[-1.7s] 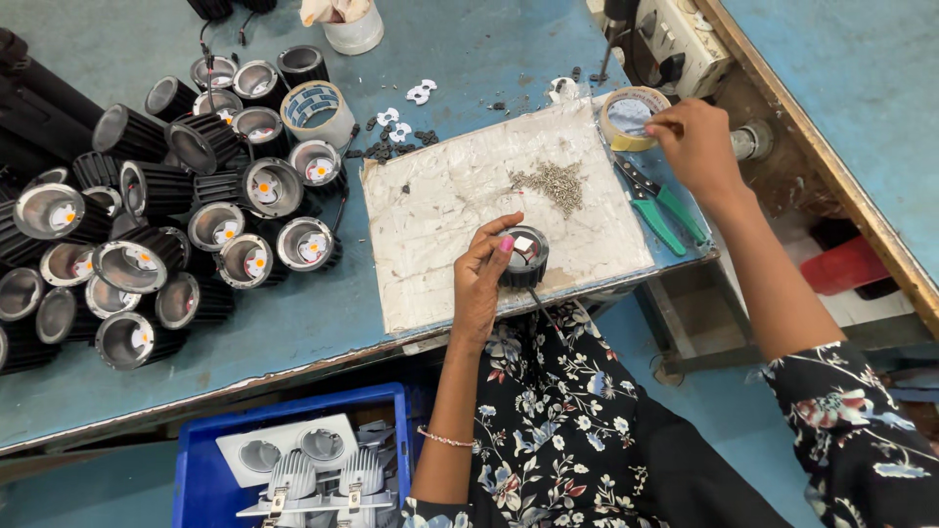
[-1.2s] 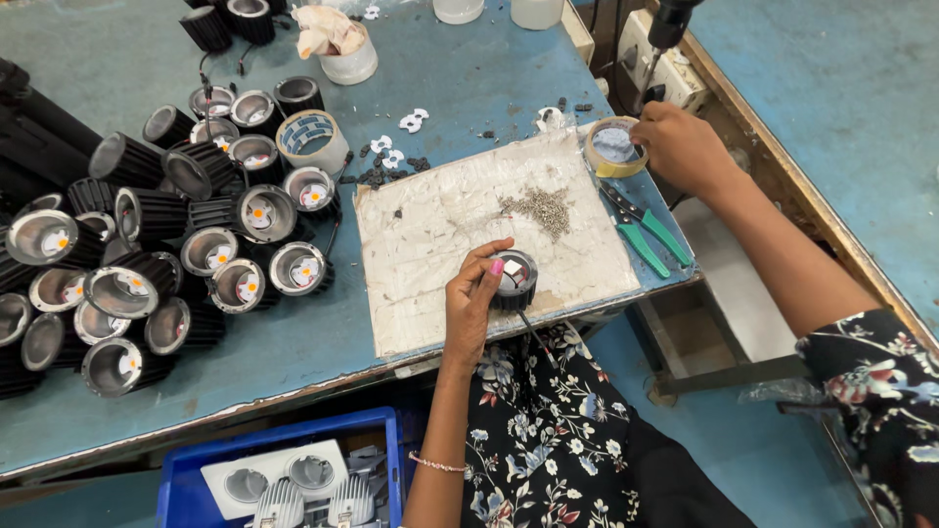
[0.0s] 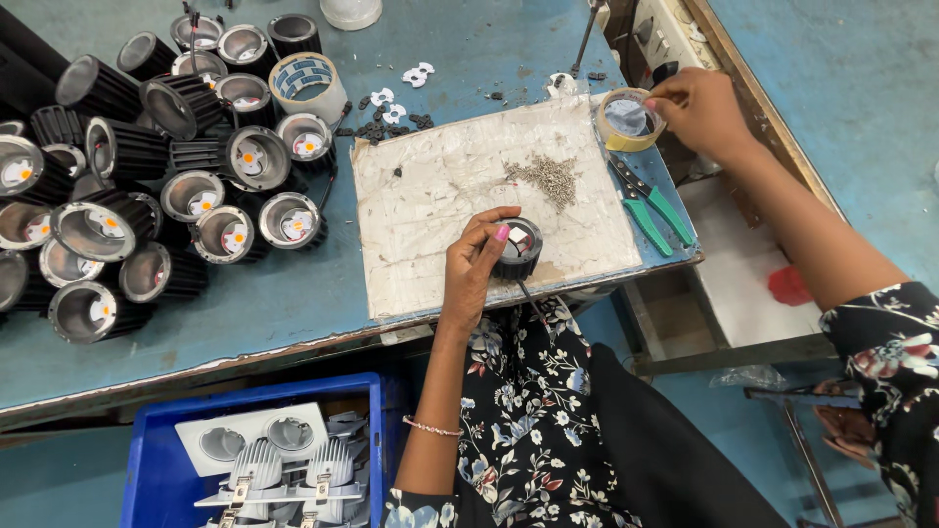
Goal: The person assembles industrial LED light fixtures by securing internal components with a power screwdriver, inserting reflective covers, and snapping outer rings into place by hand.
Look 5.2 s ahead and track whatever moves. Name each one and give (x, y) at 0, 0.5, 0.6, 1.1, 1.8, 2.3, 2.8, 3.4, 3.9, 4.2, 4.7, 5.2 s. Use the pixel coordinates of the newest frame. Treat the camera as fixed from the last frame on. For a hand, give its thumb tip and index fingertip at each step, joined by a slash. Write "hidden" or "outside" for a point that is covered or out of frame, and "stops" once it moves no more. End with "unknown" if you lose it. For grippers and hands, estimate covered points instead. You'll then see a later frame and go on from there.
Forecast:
thin flat paste spatula: (646, 101) hidden hidden hidden (643, 117) (564, 209) (541, 233) (535, 245) (543, 228) (542, 235) (539, 249) (543, 231)
left hand: (503, 230)/(520, 242) (502, 231)/(518, 244) (502, 232)/(518, 244) (502, 232)/(519, 245) (503, 240)/(520, 243) (506, 245)/(521, 245) (507, 246)/(522, 247) (511, 244)/(525, 243) (517, 246)/(528, 242) stops
right hand: (651, 105)/(652, 96) (641, 117)/(622, 111) (643, 117)/(621, 109) (649, 116)/(626, 110) (657, 111)/(652, 119) (593, 204)/(583, 210) (566, 233)/(557, 225) (565, 270)/(549, 253) (571, 228)/(560, 219) (570, 242)/(559, 225) (581, 278)/(552, 260) (566, 233)/(557, 220)

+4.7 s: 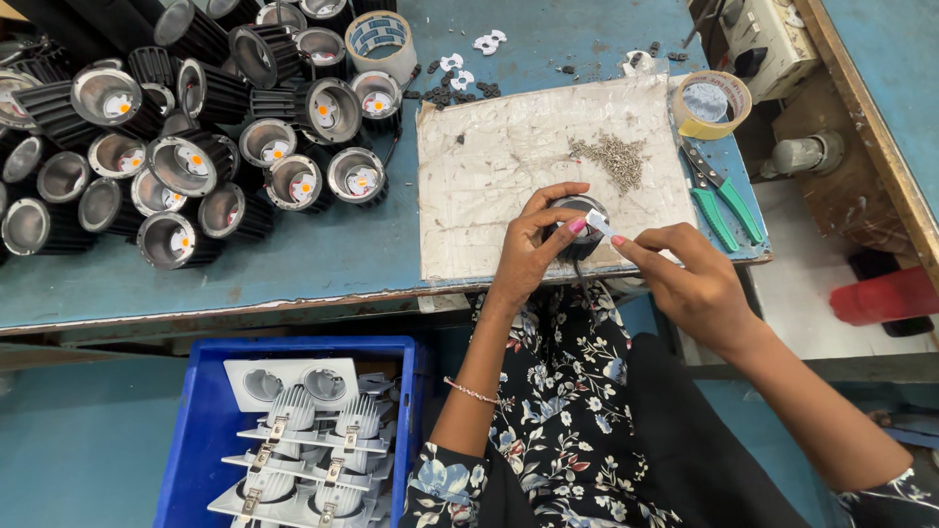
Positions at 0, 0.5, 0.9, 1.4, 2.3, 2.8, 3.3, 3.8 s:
thin flat paste spatula: (605, 227) (612, 209) (615, 224) (628, 204) (613, 221) (654, 164) (743, 93) hidden
right hand: (644, 262)/(618, 239) (636, 213)/(628, 199) (644, 247)/(636, 229) (655, 215)/(650, 204) (639, 231)/(632, 222) (683, 175)/(673, 172) (733, 111)/(744, 95) (791, 175)/(762, 169)

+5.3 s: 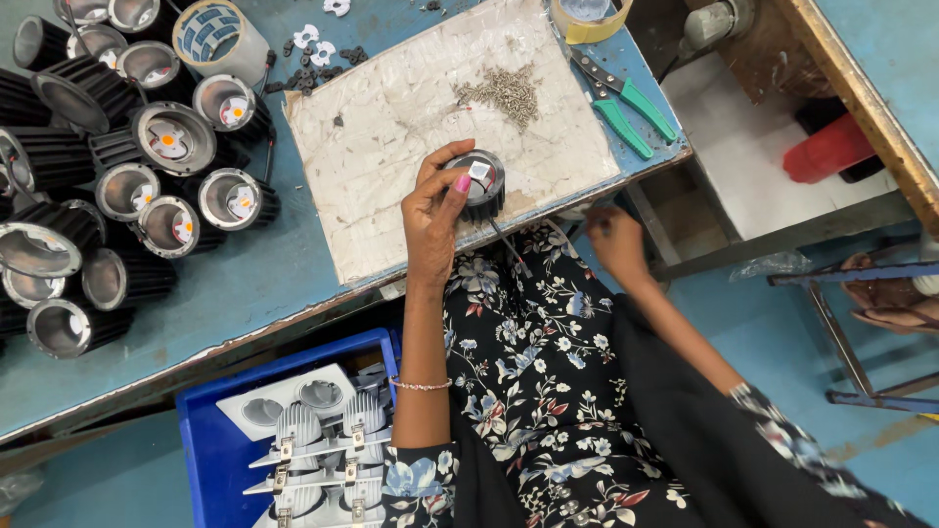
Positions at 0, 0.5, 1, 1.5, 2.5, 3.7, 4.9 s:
black cylindrical LED lamp housing: (475, 185) (469, 186) (470, 196) (470, 199) (473, 197) (469, 205) (467, 206)
left hand: (467, 180)/(480, 177) (461, 183)/(474, 178) (462, 191)/(476, 185) (463, 191)/(478, 185) (467, 195)/(481, 191) (460, 201)/(476, 195) (460, 202)/(474, 195)
right hand: (593, 224)/(588, 214) (535, 206)/(539, 176) (531, 188)/(530, 160) (531, 179)/(530, 157) (600, 233)/(579, 242) (570, 241)/(570, 218) (557, 227)/(566, 236)

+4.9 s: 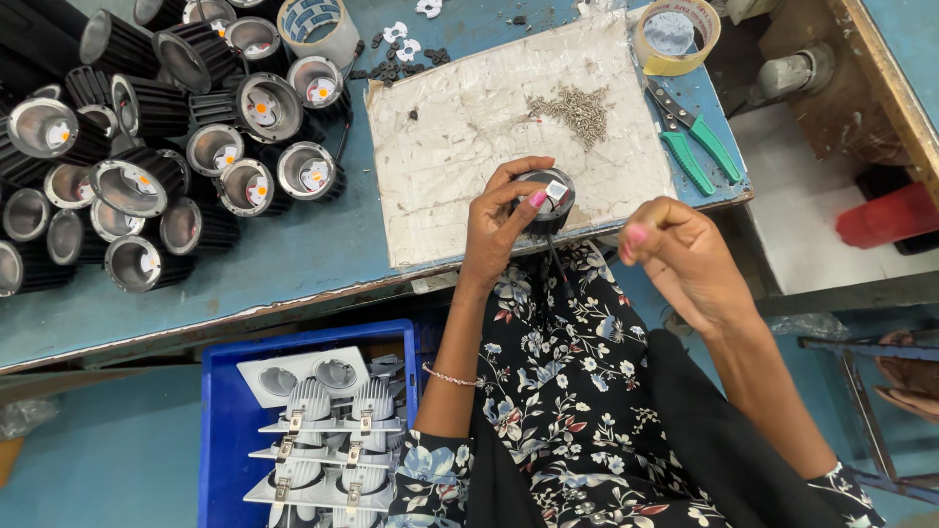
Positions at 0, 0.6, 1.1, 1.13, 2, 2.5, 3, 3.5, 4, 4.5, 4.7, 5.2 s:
black cylindrical LED lamp housing: (546, 201) (549, 199) (547, 206) (547, 207) (546, 214) (547, 216) stops
left hand: (542, 195)/(554, 192) (544, 199)/(556, 192) (544, 205)/(556, 198) (545, 205)/(557, 198) (541, 224)/(537, 217) (562, 240)/(530, 208) (567, 251)/(537, 216) (564, 255)/(535, 216) (565, 253)/(537, 211) (569, 251)/(538, 207) (566, 250)/(539, 214) (564, 254)/(540, 217)
right hand: (636, 233)/(643, 243) (633, 187)/(627, 215) (583, 202)/(572, 188) (583, 203)/(573, 189) (566, 212)/(566, 205) (570, 209)/(565, 207) (563, 204)/(568, 211) (562, 222)/(562, 212) (561, 221)/(565, 218) (563, 225)/(563, 220) (572, 228)/(564, 219) (589, 254)/(553, 226)

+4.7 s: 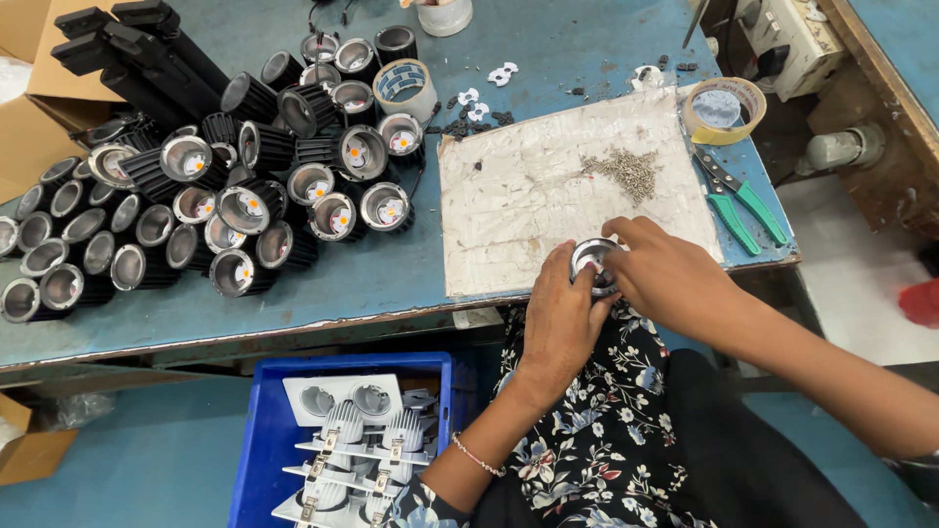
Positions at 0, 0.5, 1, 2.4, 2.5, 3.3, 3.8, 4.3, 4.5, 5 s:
black cylindrical LED lamp housing: (597, 267) (600, 268) (598, 266) (598, 267) (598, 268) (599, 264) (600, 268) (630, 312) (619, 310) (586, 276)
left hand: (612, 298)/(588, 262) (609, 301)/(589, 264) (610, 297)/(588, 262) (606, 299)/(587, 272) (606, 299)/(585, 274) (607, 298)/(591, 261) (612, 298)/(596, 266) (635, 345)/(629, 304) (622, 341)/(619, 305) (596, 307)/(584, 271)
right hand: (620, 276)/(612, 268) (635, 302)/(602, 273) (649, 291)/(615, 269) (637, 293)/(612, 262) (635, 294)/(610, 265) (637, 294)/(600, 263) (670, 297)/(648, 285) (641, 326)/(633, 301) (635, 324)/(648, 293) (619, 303)/(628, 264)

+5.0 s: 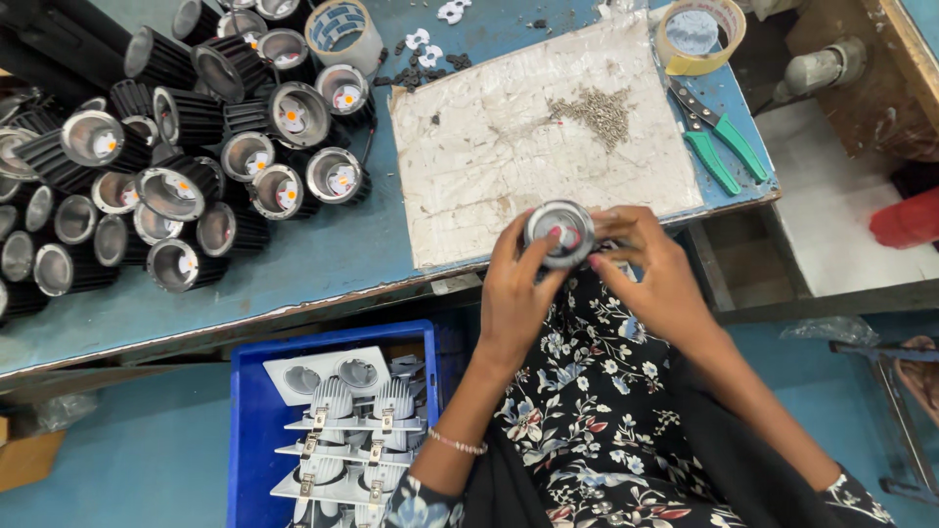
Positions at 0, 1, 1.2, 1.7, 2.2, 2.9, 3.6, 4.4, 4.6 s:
small white plastic LED holder: (450, 12) (450, 12) (450, 12) (450, 12) (450, 12) (456, 12) (506, 110) (550, 228) (547, 228)
left hand: (571, 267)/(556, 230) (570, 252)/(560, 220) (565, 255)/(557, 222) (565, 255)/(543, 231) (574, 256)/(541, 203) (578, 251)/(539, 192) stops
right hand: (595, 261)/(602, 218) (590, 230)/(574, 220) (591, 236)/(575, 230) (588, 234)/(574, 230) (610, 217)/(586, 205) (464, 12)/(477, 4) (537, 119)/(516, 92) (585, 230)/(560, 218) (584, 227)/(554, 214)

